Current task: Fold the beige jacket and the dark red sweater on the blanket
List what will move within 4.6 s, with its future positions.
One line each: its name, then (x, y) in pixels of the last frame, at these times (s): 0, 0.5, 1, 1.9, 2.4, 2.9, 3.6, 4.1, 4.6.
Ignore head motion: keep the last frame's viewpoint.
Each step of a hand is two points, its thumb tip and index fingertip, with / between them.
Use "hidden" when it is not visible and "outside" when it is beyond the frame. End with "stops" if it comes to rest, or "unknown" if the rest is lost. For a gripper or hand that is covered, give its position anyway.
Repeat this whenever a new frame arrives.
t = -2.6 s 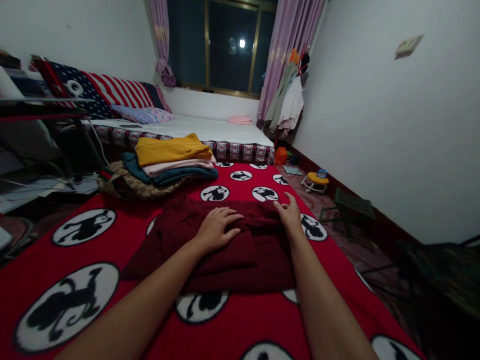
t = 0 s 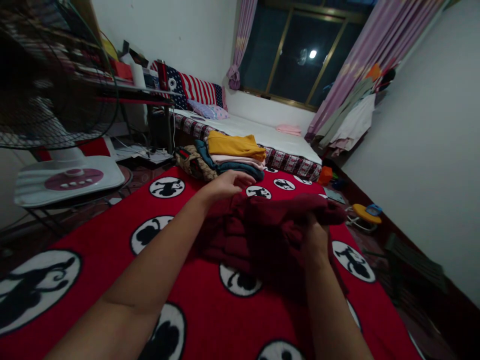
dark red sweater: (263, 235) (284, 235) (288, 238) (272, 242) (266, 244) stops
left hand: (247, 195)/(259, 185) (257, 232)/(272, 201) (275, 210)/(273, 209) (259, 240)/(265, 239) (254, 211)/(240, 203) (247, 204)/(244, 210) (238, 229)/(231, 228) (254, 214)/(261, 208) (267, 235)/(274, 223)

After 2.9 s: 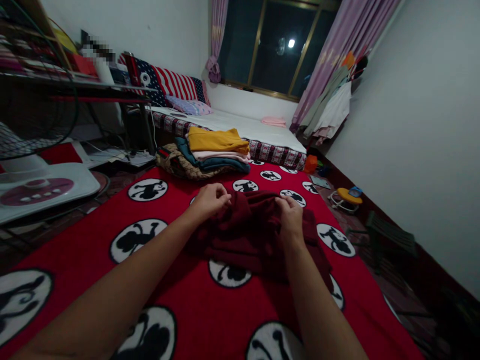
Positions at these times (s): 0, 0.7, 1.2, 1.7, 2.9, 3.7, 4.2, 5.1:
left hand: (232, 198)/(230, 204) (222, 223)/(216, 224) (239, 207)/(246, 200) (254, 226)/(260, 214) (232, 189)/(228, 178) (250, 202)/(257, 201) (223, 193)/(230, 185) (254, 211)/(252, 200)
right hand: (273, 199)/(274, 202) (279, 213)/(282, 215) (269, 209)/(268, 199) (273, 197)/(275, 192) (290, 203)/(287, 187) (280, 167)/(281, 167) (293, 190)/(279, 197) (254, 216)/(253, 205)

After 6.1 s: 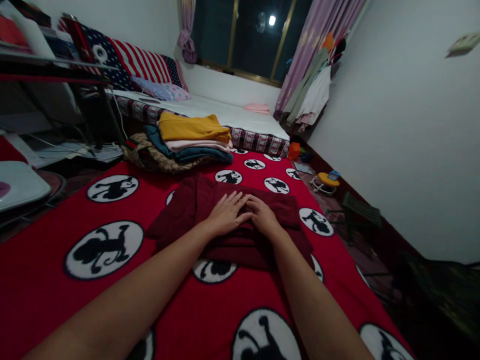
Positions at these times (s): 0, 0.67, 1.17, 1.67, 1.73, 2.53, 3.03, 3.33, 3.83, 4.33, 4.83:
dark red sweater: (233, 222) (230, 220) (235, 224) (237, 224) (238, 224) (242, 222) (193, 222) (202, 215) (205, 213) (209, 220) (210, 220)
left hand: (253, 216)/(251, 197) (272, 260)/(276, 231) (249, 198)/(253, 195) (253, 217)/(250, 202) (253, 217)/(250, 201) (272, 225)/(272, 212) (167, 153)/(175, 154) (228, 210)/(231, 206) (213, 228)/(223, 227) (219, 198)/(220, 185) (207, 199)/(203, 186)
right hand: (247, 209)/(239, 203) (271, 204)/(273, 204) (257, 211)/(257, 202) unknown

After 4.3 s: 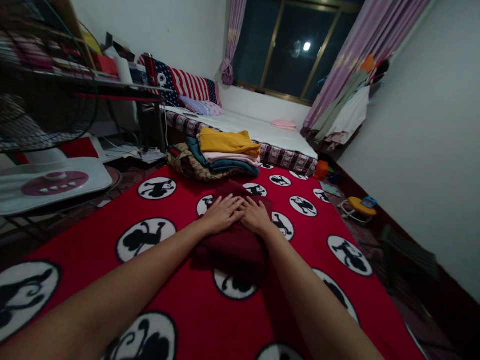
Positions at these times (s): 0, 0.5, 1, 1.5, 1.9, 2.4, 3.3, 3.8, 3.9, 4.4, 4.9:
dark red sweater: (236, 232) (237, 231) (235, 221) (241, 231) (247, 228) (270, 215) (261, 224) (262, 223) (261, 223) (266, 219) (262, 226)
left hand: (246, 211)/(247, 199) (233, 210)/(230, 196) (221, 212)/(210, 198) (236, 226)/(238, 218) (246, 249)/(254, 245) (292, 278)/(305, 277) (258, 204)/(255, 191) (256, 205)/(242, 192) (256, 205)/(241, 193) (296, 282)/(282, 235) (243, 217)/(243, 207)
right hand: (237, 214)/(231, 204) (249, 209)/(255, 201) (226, 250)/(224, 242) (250, 201)/(249, 207) (238, 210)/(243, 206) unknown

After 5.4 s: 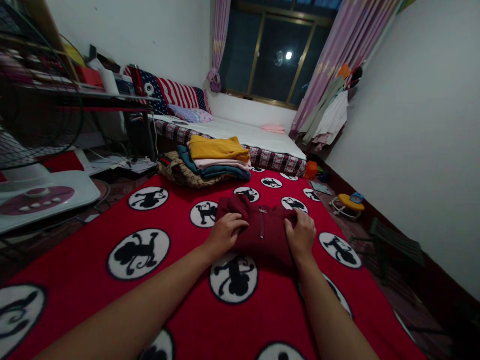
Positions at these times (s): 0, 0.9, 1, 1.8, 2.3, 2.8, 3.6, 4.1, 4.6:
left hand: (240, 227)/(249, 226) (241, 227)/(252, 226) (238, 219)/(245, 214) (257, 218)/(260, 217) (251, 217)/(256, 216) (245, 212)/(248, 216) unknown
right hand: (287, 219)/(291, 209) (259, 204)/(258, 204) (271, 203)/(270, 203) (274, 210)/(276, 207) (273, 210)/(274, 206) (267, 205)/(268, 203) (289, 228)/(290, 224) (281, 218)/(287, 211) (278, 216)/(272, 212)

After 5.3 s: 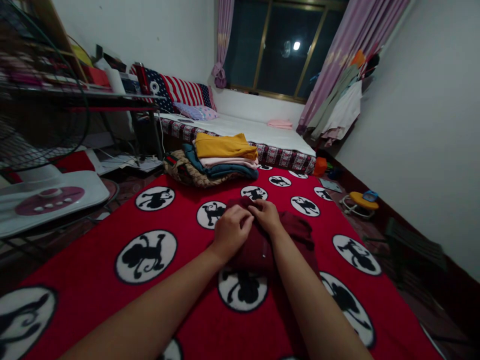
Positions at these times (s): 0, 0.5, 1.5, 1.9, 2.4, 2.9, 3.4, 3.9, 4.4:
dark red sweater: (266, 238) (262, 237) (262, 241) (263, 241) (261, 241) (262, 237) (258, 238) (265, 240) (277, 238)
left hand: (250, 217)/(250, 218) (232, 202)/(230, 194) (266, 232)/(263, 216) (266, 232)/(262, 216) unknown
right hand: (249, 207)/(249, 208) (255, 203)/(252, 203) (286, 212)/(285, 208) (279, 221)/(281, 222) (269, 215)/(269, 214) (264, 219)/(264, 217) (288, 233)/(285, 228) (296, 242)/(302, 235) (291, 235)/(294, 234)

